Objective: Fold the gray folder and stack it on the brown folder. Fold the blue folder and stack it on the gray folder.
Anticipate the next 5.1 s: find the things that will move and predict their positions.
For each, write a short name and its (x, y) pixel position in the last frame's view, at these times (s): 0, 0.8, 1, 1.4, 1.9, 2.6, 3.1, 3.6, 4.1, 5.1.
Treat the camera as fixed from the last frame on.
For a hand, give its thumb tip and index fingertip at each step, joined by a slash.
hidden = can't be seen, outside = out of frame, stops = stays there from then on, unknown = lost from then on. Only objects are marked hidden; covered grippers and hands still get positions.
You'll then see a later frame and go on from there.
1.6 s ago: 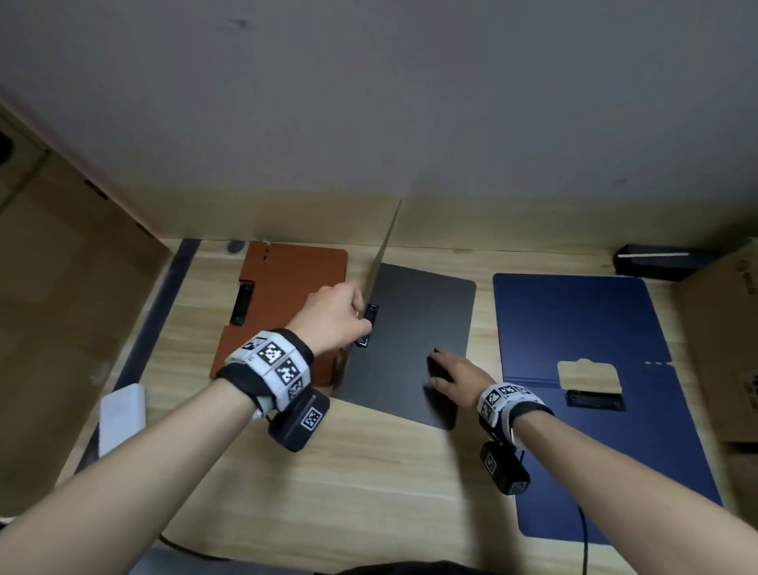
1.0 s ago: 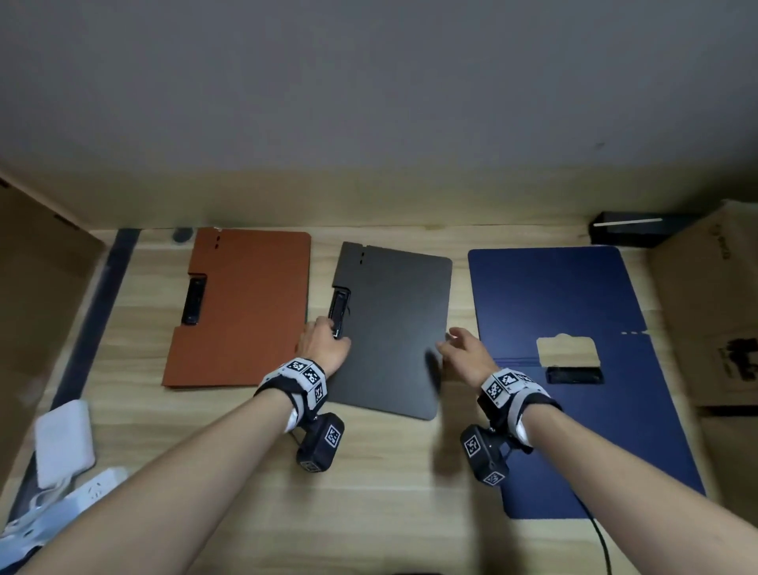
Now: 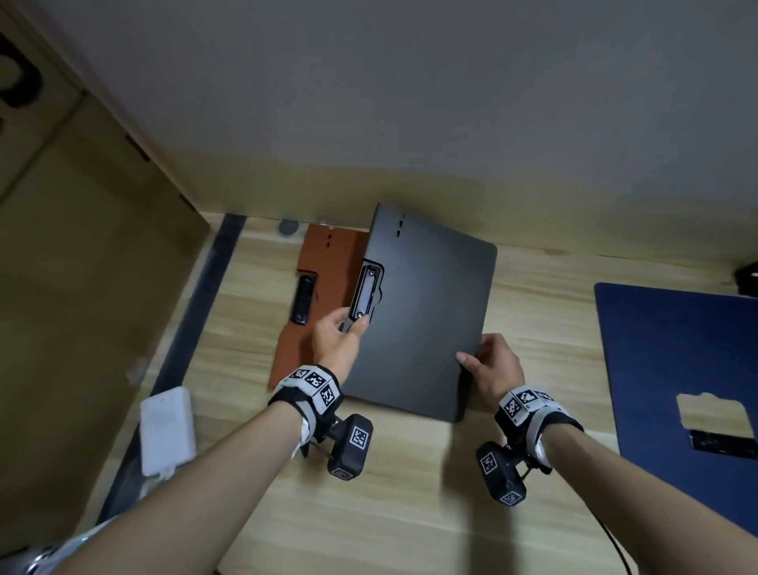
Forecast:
gray folder: (419, 314) (365, 315) stops
blue folder: (687, 397) (687, 397) (687, 397) (687, 397) (712, 434) (607, 424) (603, 421) (547, 449) (555, 436) (560, 449)
left hand: (366, 319)/(349, 311) (313, 329)/(293, 312) (310, 329)/(294, 312) (311, 330)/(299, 299) (498, 378)/(502, 359) (565, 489)/(575, 452) (541, 471)/(546, 431) (570, 420)/(550, 366) (554, 442)/(547, 403) (562, 376)/(600, 330)
right hand: (458, 356)/(476, 349) (404, 346)/(429, 334) (403, 345)/(430, 332) (464, 348)/(472, 339) (656, 442)/(662, 417) (628, 453)/(590, 424) (676, 448)/(653, 419) (654, 504)/(632, 457) (642, 502)/(642, 420) (659, 438)/(691, 398)

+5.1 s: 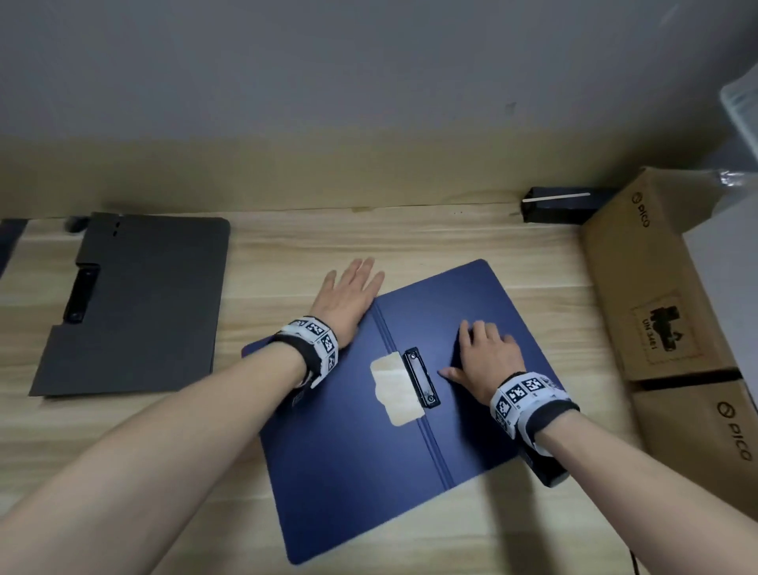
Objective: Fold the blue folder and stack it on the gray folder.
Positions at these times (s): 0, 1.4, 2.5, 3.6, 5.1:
blue folder: (403, 397) (372, 342) (450, 342) (107, 311) (199, 383)
left hand: (353, 324)/(379, 272) (268, 343)/(248, 335) (405, 363)/(375, 345) (110, 336)/(95, 316) (203, 401)/(191, 369)
right hand: (441, 362)/(470, 320) (418, 358)/(439, 309) (471, 371)/(509, 351) (204, 328)/(241, 330) (275, 374)/(282, 368)

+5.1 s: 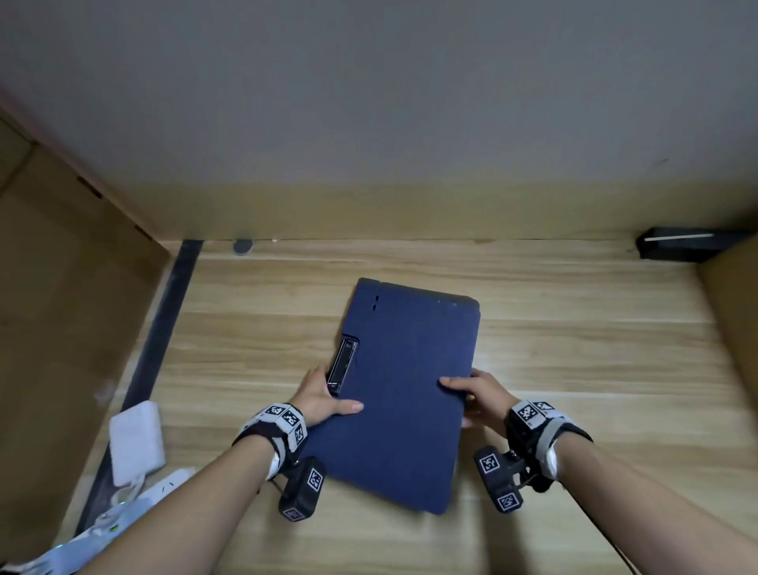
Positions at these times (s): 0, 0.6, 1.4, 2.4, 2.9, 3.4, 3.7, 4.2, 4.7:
gray folder: hidden (433, 206) (461, 248) (465, 247) (467, 247) (435, 253) (438, 220) hidden hidden
blue folder: (397, 389) (435, 330) (482, 312) (490, 307) (493, 312) (469, 306) (465, 284) (351, 316) (256, 316)
brown folder: hidden (461, 196) (473, 241) (476, 242) (477, 242) (449, 248) (440, 215) hidden hidden
left hand: (363, 405)/(338, 376) (397, 271)/(376, 260) (406, 203)/(403, 213) (398, 206)/(418, 228) (397, 224)/(423, 225) (425, 335)/(407, 299) (419, 317)/(400, 286) (305, 312)/(293, 299) (195, 290)/(212, 305)
right hand: (441, 386)/(440, 381) (491, 322)/(485, 302) (568, 215)/(577, 251) (568, 217)/(551, 235) (536, 278)/(544, 255) (516, 315)/(522, 293) (507, 305)/(514, 287) (386, 316)/(401, 305) (289, 317)/(312, 305)

